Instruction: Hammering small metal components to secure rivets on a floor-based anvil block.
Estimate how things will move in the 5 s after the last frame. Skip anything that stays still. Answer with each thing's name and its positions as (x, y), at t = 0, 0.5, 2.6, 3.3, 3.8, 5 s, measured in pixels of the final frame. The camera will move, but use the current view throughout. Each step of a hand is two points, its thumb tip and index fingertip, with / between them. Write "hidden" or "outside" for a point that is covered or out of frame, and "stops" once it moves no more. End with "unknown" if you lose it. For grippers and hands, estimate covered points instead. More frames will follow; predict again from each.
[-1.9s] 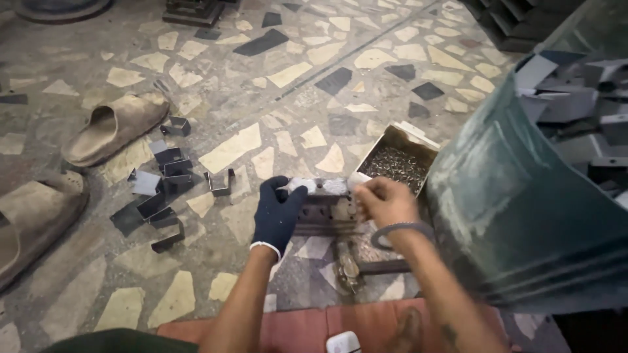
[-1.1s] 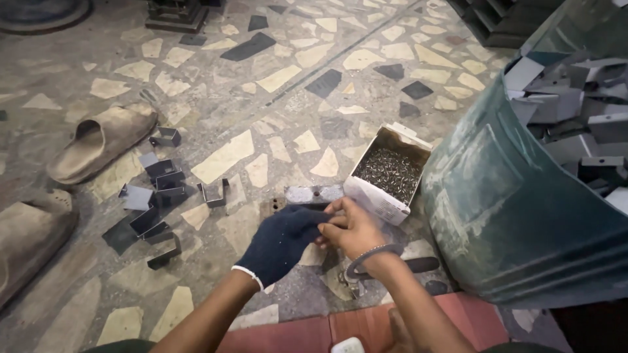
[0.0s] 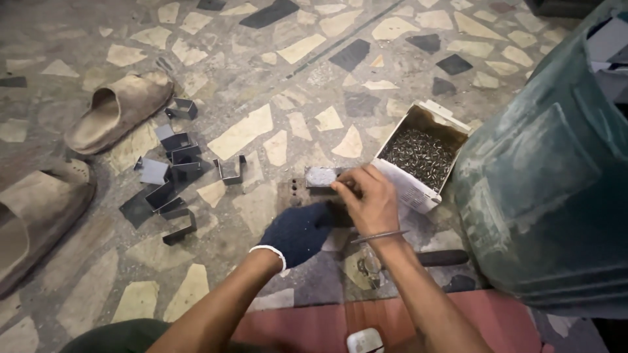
ball-peen hammer with dark handle: (420, 260) (420, 260) (420, 260) (420, 260) (420, 260) (411, 160)
left hand: (324, 223)/(332, 215) (321, 221)/(321, 219) (318, 168)/(325, 162) (334, 193)/(337, 207) (333, 191)/(336, 204) (337, 198)/(339, 209)

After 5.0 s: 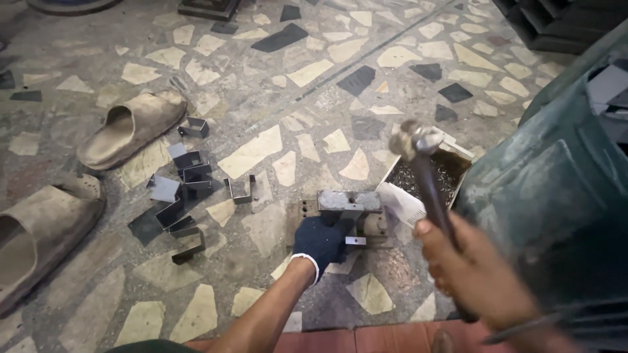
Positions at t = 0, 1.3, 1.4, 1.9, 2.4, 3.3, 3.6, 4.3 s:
ball-peen hammer with dark handle: (429, 186) (399, 229) (416, 227) (417, 294) stops
grey metal bracket with holed tabs: (351, 225) (345, 229) (349, 220) (354, 227) (356, 239) (344, 231) (346, 235) (347, 239)
left hand: (350, 219)/(351, 229) (347, 220)/(344, 235) (346, 220)/(339, 237) (353, 224)/(357, 225) (350, 239)/(361, 232) (344, 224)/(344, 245) (346, 226)/(343, 244) (345, 230)/(347, 242)
right hand: (418, 233)/(416, 243) (397, 259)/(412, 282) (417, 264)/(426, 281) (402, 264)/(401, 254) (393, 236)/(385, 224) (414, 191)/(418, 194) (432, 189)/(431, 183) (356, 214)/(354, 205)

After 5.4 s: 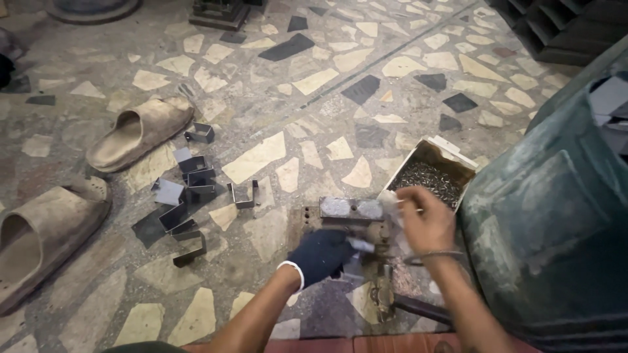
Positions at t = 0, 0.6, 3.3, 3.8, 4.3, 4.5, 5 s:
left hand: (353, 248)/(353, 254) (335, 289)/(340, 287) (334, 283)/(336, 283) (334, 285)/(338, 284) (334, 285)/(337, 284) (338, 281)/(340, 280) (341, 281)/(340, 276)
right hand: (401, 205)/(393, 196) (380, 228)/(385, 227) (236, 172)/(238, 175) (234, 230)/(236, 230) unknown

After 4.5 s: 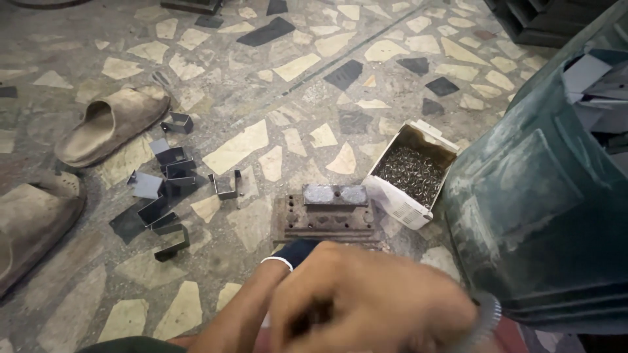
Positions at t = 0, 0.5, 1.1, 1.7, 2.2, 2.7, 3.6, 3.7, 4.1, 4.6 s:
grey metal bracket with holed tabs: hidden hidden hidden hidden (334, 271) (334, 274) (312, 311) (312, 312) (314, 308) (318, 305)
left hand: (322, 271)/(324, 270) (325, 271)/(324, 266) (324, 283)/(323, 277) (323, 273)/(323, 267) (322, 279)/(333, 258) (321, 277)/(332, 260) (312, 311)/(301, 309) (311, 311)/(302, 308) (311, 308)/(301, 306) (313, 305)/(306, 303)
right hand: (308, 348)/(301, 336) (272, 224)/(269, 220) (242, 207)/(237, 206) (328, 194)/(329, 183) (341, 205)/(344, 186) (353, 209)/(349, 204) (332, 262)/(321, 255) (329, 266)/(318, 256) (326, 243)/(323, 240) (335, 202)/(339, 195)

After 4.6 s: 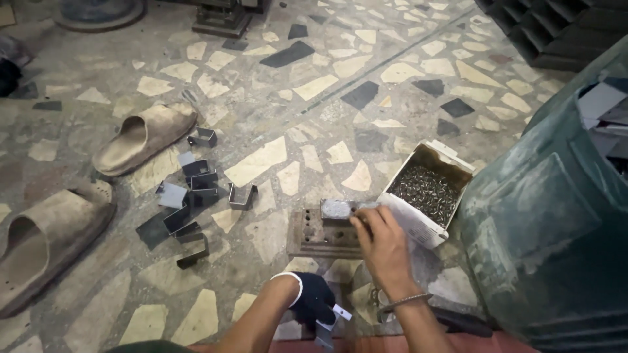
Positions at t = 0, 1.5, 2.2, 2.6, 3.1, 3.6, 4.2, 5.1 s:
ball-peen hammer with dark handle: (434, 315) (434, 315) (434, 315) (434, 315) (407, 305) (431, 198) (436, 182) (437, 190)
grey metal bracket with holed tabs: (333, 324) (355, 238) (355, 237) (359, 236) (355, 237) (356, 237) (356, 239) (360, 235)
left hand: (328, 324)/(320, 322) (352, 230)/(349, 245) (351, 232)/(348, 245) (353, 233)/(349, 250) (349, 234)/(348, 253) (350, 233)/(349, 253) (350, 234)/(348, 248) (353, 233)/(346, 255)
right hand: (354, 220)/(358, 213) (364, 223)/(362, 217) (363, 223)/(361, 216) (367, 224)/(365, 219) (431, 324)/(425, 307) (443, 255)/(440, 258) (418, 239)/(433, 239) (426, 251)/(436, 245)

